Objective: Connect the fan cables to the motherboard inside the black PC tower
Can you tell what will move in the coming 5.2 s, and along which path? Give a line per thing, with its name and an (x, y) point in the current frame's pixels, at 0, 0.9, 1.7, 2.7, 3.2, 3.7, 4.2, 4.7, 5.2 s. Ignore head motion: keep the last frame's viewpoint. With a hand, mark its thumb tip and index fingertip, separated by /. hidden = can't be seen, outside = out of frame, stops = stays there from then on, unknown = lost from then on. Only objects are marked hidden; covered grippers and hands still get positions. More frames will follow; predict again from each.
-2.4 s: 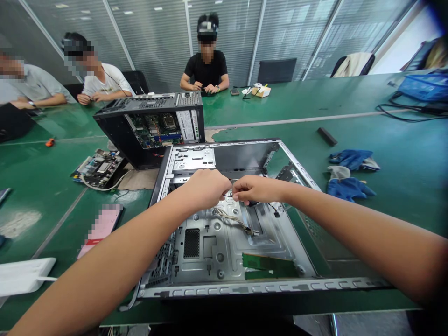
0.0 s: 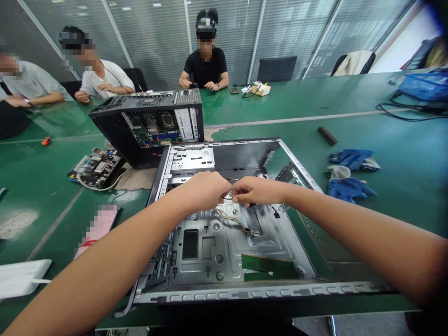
left hand: (218, 198)/(219, 201) (223, 197)/(222, 199) stops

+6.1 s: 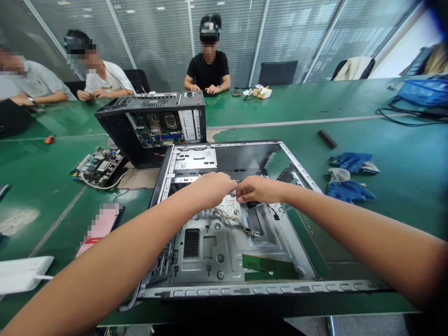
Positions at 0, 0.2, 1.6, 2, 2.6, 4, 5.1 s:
thin red and black fan wire: (237, 191) (236, 191) (231, 194) (229, 194) (230, 194) (231, 192) (234, 182)
left hand: (216, 193)/(227, 195) (226, 194)/(229, 192) (218, 197)/(225, 198) (222, 196)/(224, 198) (219, 196)/(223, 199) (219, 195)/(222, 198) (231, 175)/(232, 174)

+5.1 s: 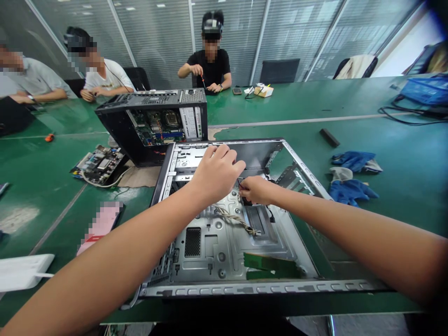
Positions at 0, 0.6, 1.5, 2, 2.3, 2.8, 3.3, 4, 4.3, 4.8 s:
thin red and black fan wire: (238, 179) (234, 164) (231, 159) stops
beige cable bundle: (235, 219) (235, 219) (245, 189) (240, 168) (242, 172) (242, 167) (248, 160) (255, 175) (257, 179) (258, 182)
left hand: (234, 173)/(235, 172) (220, 209)/(223, 210) (231, 184)/(225, 183) (232, 178)/(222, 178) (236, 195)/(223, 189) (247, 181)/(243, 182) (242, 165)/(226, 179) (248, 182)/(236, 196) (248, 187)/(235, 196) (245, 185)/(241, 184)
right hand: (241, 193)/(243, 198) (240, 188)/(243, 187) (248, 163)/(240, 174) (246, 157)/(235, 161) (239, 164)/(238, 174) (241, 165)/(227, 165) (256, 171)/(260, 142) (267, 184)/(265, 178) (268, 186)/(278, 192) (266, 179)/(273, 199)

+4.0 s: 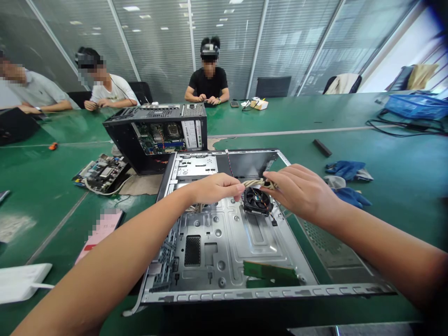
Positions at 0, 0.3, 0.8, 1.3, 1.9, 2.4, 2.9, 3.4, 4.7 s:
beige cable bundle: (252, 183) (254, 187) (255, 190) (253, 190) (254, 194) (250, 192) (252, 195) (249, 190) (254, 196)
left hand: (246, 189)/(235, 203) (246, 194)/(234, 203) (243, 193)/(240, 192) (245, 188)/(243, 195) (245, 193)/(238, 196) (247, 186)/(236, 199) (248, 192)/(236, 204) (249, 194)/(232, 198) (247, 197)/(237, 203)
right hand: (264, 192)/(261, 186) (265, 193)/(274, 199) (262, 187)/(270, 206) (263, 195)/(270, 202) (257, 192)/(261, 206) (255, 200)/(258, 198) (253, 201)/(260, 203) (265, 196)/(253, 193) (256, 194)/(261, 209)

